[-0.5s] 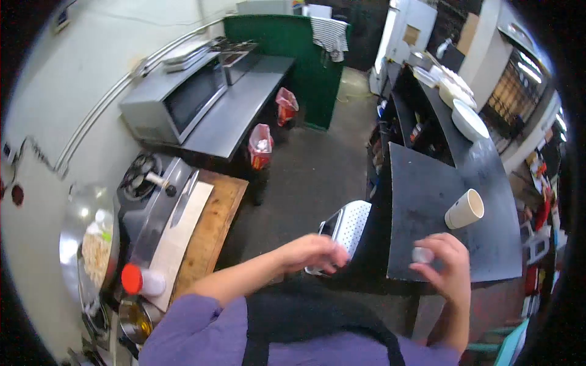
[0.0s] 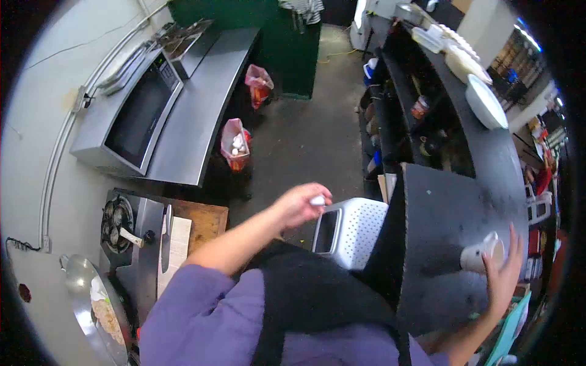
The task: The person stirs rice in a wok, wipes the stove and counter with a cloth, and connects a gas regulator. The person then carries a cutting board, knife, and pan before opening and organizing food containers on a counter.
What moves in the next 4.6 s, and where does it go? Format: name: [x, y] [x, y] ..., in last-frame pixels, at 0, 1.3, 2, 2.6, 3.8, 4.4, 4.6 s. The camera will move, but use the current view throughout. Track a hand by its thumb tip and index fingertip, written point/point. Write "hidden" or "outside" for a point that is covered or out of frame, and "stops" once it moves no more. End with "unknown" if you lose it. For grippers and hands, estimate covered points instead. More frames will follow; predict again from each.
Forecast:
white mug: [482, 255] [419, 82] [385, 55] [395, 43] [396, 51] stops
left hand: [320, 191]/[325, 195] [268, 116]/[266, 121] [312, 63]/[309, 66] [348, 31]/[350, 34] [402, 6]/[401, 8] [433, 36]/[432, 40] [429, 33]/[429, 36]
right hand: [489, 258]/[513, 226] [423, 93]/[423, 81] [382, 59]/[392, 54] [391, 42]/[399, 42] [391, 47]/[390, 50] [417, 34]/[413, 36] [416, 36]/[412, 37]

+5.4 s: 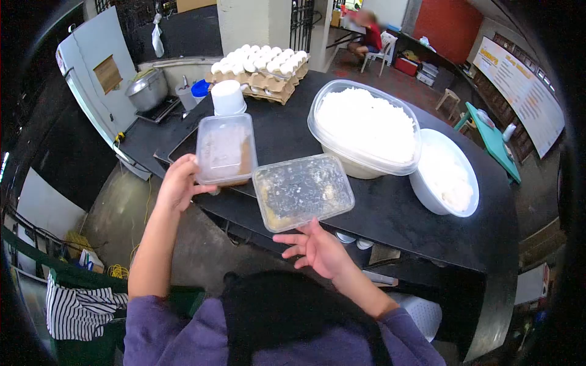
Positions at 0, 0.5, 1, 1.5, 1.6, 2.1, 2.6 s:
small lidded plastic container with brown food: [225, 149] [193, 152] [169, 195] [169, 206] [170, 206] [172, 208] [171, 213]
left hand: [198, 164]/[201, 161] [166, 178]/[170, 173] [148, 226]/[149, 218] [149, 236]/[151, 227] [150, 236]/[152, 228] [153, 239]/[155, 229] [152, 242]/[156, 233]
right hand: [309, 222]/[286, 230] [397, 104]/[387, 99] [403, 104]/[390, 105] [398, 93]/[392, 90] [395, 101]/[387, 100] [391, 93]/[379, 76] [375, 103]/[365, 96]

